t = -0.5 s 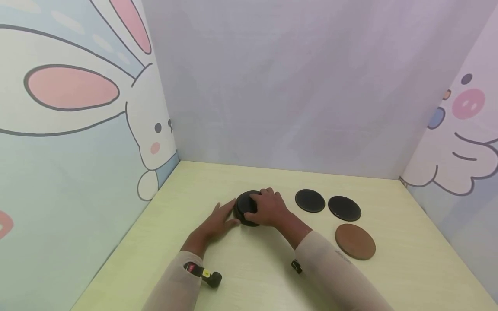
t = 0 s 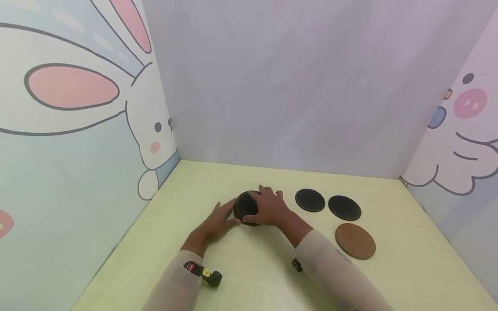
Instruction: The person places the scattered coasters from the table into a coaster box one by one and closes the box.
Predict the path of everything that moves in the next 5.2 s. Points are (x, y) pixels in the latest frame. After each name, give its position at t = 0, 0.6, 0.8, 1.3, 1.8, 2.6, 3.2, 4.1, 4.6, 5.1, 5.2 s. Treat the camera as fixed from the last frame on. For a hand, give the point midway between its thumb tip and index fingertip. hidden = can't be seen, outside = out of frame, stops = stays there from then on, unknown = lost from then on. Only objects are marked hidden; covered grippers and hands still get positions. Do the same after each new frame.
black round coaster: (310, 200) (310, 200) (310, 200) (310, 200) (310, 200) (310, 200) (310, 199) (307, 196) (300, 189) (290, 187) (288, 187)
right hand: (246, 207) (271, 188) (282, 189) (297, 198) (301, 199) (306, 203) (305, 201) (304, 201) (296, 191) (287, 189) (285, 189)

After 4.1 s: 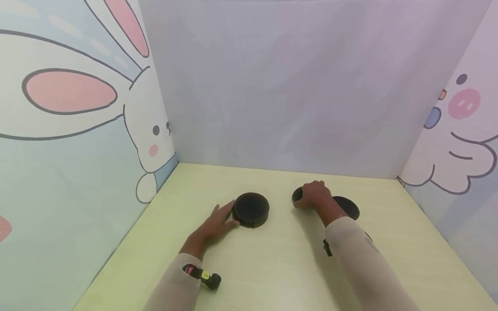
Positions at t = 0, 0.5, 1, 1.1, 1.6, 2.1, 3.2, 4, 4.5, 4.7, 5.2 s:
black round coaster: (306, 197) (299, 191) (289, 188) (287, 189) (275, 192) (264, 200) (251, 206) stops
right hand: (303, 202) (295, 192) (286, 190) (284, 190) (272, 195) (260, 202) (245, 207) (251, 199) (266, 193) (275, 193) (299, 191)

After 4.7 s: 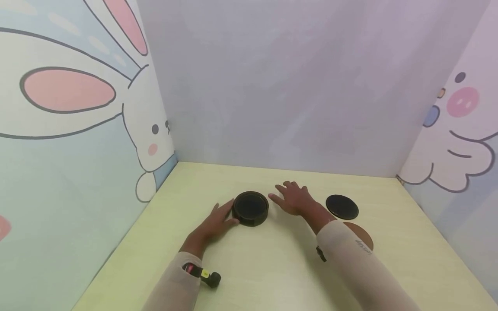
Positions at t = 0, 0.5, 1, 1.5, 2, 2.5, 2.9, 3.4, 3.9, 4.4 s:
black round coaster: (342, 207) (342, 207) (342, 207) (342, 207) (342, 207) (344, 207) (344, 205) (341, 204) (333, 200) (321, 197)
right hand: (274, 191) (298, 190) (329, 199) (337, 207) (339, 207) (340, 207) (341, 206) (341, 206) (333, 202) (320, 200)

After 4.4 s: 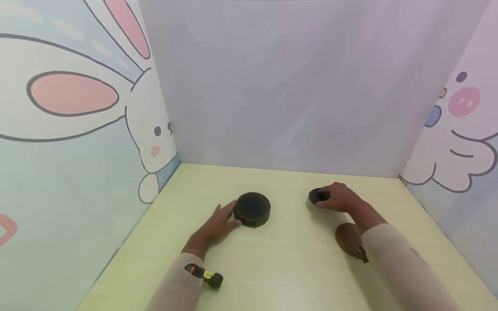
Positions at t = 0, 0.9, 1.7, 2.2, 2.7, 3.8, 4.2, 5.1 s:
black round coaster: (322, 198) (293, 196) (272, 200) (260, 203) (254, 204) stops
right hand: (321, 201) (291, 202) (269, 206) (257, 208) (252, 209) (247, 209) (246, 209) (273, 208)

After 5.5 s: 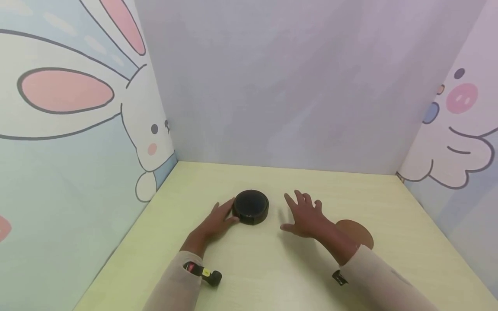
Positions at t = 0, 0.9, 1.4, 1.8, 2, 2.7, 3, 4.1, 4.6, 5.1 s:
brown round coaster: (356, 235) (356, 235) (356, 235) (356, 235) (349, 237) (349, 237) (349, 237) (346, 234) (339, 226) (332, 219)
right hand: (285, 213) (319, 227) (336, 245) (341, 245) (342, 243) (346, 244) (348, 245) (342, 239) (334, 230) (326, 224)

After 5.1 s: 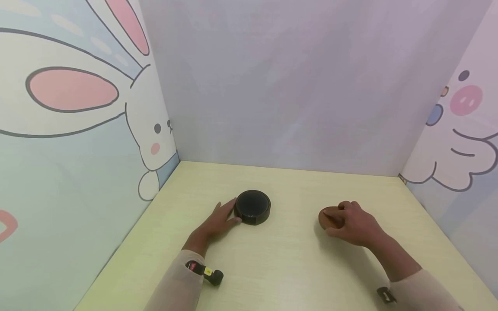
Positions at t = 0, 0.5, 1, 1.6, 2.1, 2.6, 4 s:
brown round coaster: (335, 220) (323, 212) (304, 206) (281, 201) (264, 201) (256, 201) (251, 204)
right hand: (329, 225) (318, 217) (299, 210) (274, 206) (256, 205) (247, 204) (245, 206)

